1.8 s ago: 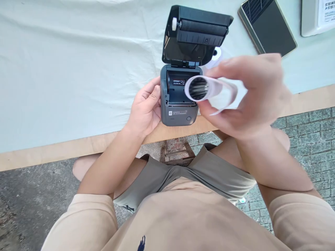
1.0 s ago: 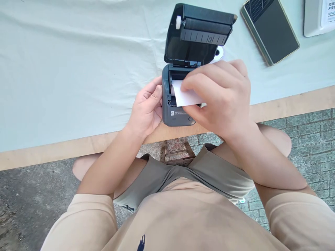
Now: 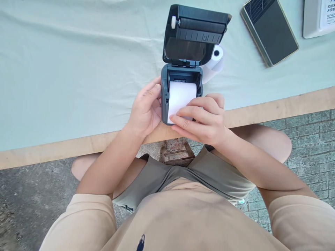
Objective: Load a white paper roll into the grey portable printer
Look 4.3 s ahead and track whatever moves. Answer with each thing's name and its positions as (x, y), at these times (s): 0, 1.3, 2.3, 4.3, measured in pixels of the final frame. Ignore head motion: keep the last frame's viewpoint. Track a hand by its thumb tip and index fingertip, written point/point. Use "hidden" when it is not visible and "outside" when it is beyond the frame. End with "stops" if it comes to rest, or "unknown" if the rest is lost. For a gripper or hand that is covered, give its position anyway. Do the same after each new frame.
left hand: (163, 83)/(171, 81) (178, 105)/(174, 80) (174, 98)/(176, 81) (164, 86)/(172, 78)
right hand: (172, 123)/(175, 119) (193, 89)/(190, 80) (183, 97)/(190, 63) unknown

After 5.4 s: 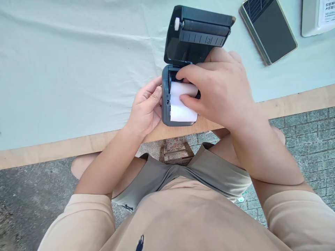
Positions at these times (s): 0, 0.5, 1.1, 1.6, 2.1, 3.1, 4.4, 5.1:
white paper roll with wide black core: (184, 94) (307, 43) (253, 51) (242, 63) (244, 65) stops
white paper roll with narrow core: hidden (214, 59) (214, 59) (214, 59) (214, 59) hidden (185, 93) (181, 93)
right hand: (189, 89)/(184, 84) (330, 15)/(246, 25) (234, 69)/(251, 47) (232, 83)/(249, 46) (220, 60)/(229, 37) unknown

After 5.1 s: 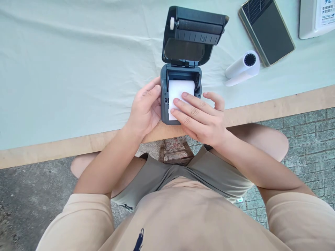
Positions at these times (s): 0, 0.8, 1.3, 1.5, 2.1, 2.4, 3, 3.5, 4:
left hand: (164, 87)/(173, 79) (177, 107)/(173, 80) (178, 108)/(173, 80) (173, 101)/(173, 81) (172, 98)/(172, 80) (162, 84)/(171, 82) (160, 83)/(168, 76) stops
right hand: (181, 118)/(172, 112) (213, 76)/(227, 27) (193, 97)/(190, 78) (191, 97)/(194, 62) (189, 99)/(192, 62) (188, 102)/(192, 63) (192, 108)/(191, 65) (188, 109)/(194, 65) (209, 65)/(225, 75)

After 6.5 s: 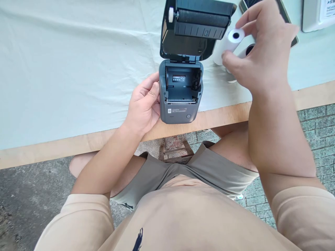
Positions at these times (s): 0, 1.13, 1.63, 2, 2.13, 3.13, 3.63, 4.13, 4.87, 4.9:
white paper roll with wide black core: (247, 52) hidden (191, 82) (182, 85) (181, 91) (181, 92) hidden hidden hidden hidden
left hand: (158, 80)/(167, 75) (159, 78)/(169, 74) (158, 78)/(168, 73) (158, 80)/(169, 73) (161, 79)/(169, 74) (177, 109)/(172, 75) (173, 101)/(172, 77) (171, 93)/(172, 77) (158, 80)/(167, 74) (158, 80)/(167, 74)

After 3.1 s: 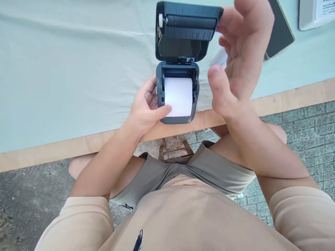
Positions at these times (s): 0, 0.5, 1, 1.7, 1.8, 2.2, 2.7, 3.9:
left hand: (174, 109)/(170, 76) (171, 101)/(170, 77) (168, 94)/(169, 77) (155, 80)/(164, 74) (155, 80)/(164, 75) (156, 83)/(165, 72) (156, 80)/(164, 72) (155, 80)/(164, 74)
right hand: (216, 72)/(226, 0) (190, 89)/(189, 72) (185, 95)/(191, 60) (181, 113)/(186, 57) (182, 112)/(186, 57) (207, 38)/(230, 55) (182, 92)/(180, 80) unknown

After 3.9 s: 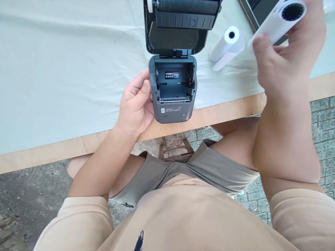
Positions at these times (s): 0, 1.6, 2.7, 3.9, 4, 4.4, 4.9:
white paper roll with narrow core: (225, 43) (196, 80) (169, 78) (172, 92) (172, 93) hidden hidden
left hand: (149, 77)/(158, 71) (150, 77)/(159, 72) (149, 77)/(158, 70) (170, 108)/(163, 72) (171, 109)/(163, 71) (171, 110)/(164, 76) (165, 95)/(165, 74)

